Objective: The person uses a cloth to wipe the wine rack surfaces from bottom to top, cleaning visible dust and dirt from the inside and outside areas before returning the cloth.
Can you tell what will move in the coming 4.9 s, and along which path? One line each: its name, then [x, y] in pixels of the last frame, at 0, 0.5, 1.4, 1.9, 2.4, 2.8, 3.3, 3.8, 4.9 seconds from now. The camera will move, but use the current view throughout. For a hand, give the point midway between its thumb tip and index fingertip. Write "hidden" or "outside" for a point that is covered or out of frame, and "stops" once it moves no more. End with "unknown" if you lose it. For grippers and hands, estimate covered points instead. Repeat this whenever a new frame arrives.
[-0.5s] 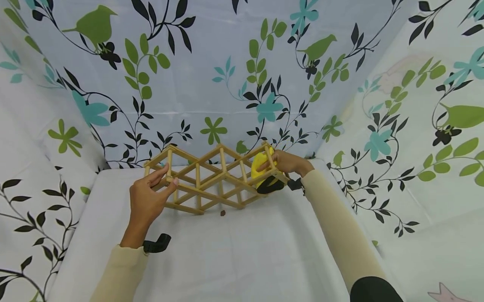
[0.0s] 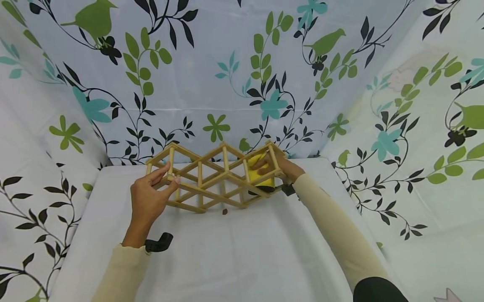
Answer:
yellow cloth with black edge: hidden [269, 172] [259, 162] [254, 157] [260, 149] [263, 159] [264, 138] [198, 158] [210, 165]
wooden lattice wine rack: [219, 177] [220, 178] [230, 181] [232, 181] [231, 181] [231, 181] [231, 182] [236, 181] [236, 181]
left hand: [171, 170] [172, 170] [182, 174] [185, 174] [186, 174] [185, 174] [185, 178] [190, 180] [190, 181]

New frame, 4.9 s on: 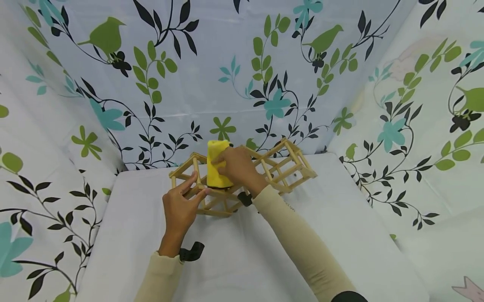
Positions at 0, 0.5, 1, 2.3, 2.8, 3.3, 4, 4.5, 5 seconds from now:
yellow cloth with black edge: [218, 164] [226, 147] [224, 167] [236, 176] [245, 157] [257, 132] [177, 169] [203, 170] [235, 172]
left hand: [200, 180] [199, 180] [199, 180] [198, 180] [198, 180] [195, 183] [180, 195] stops
right hand: [212, 166] [223, 153] [221, 166] [230, 173] unknown

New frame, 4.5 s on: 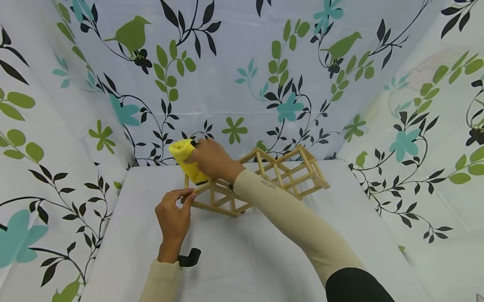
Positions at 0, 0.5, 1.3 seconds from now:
yellow cloth with black edge: [217, 169] [250, 172] [257, 244]

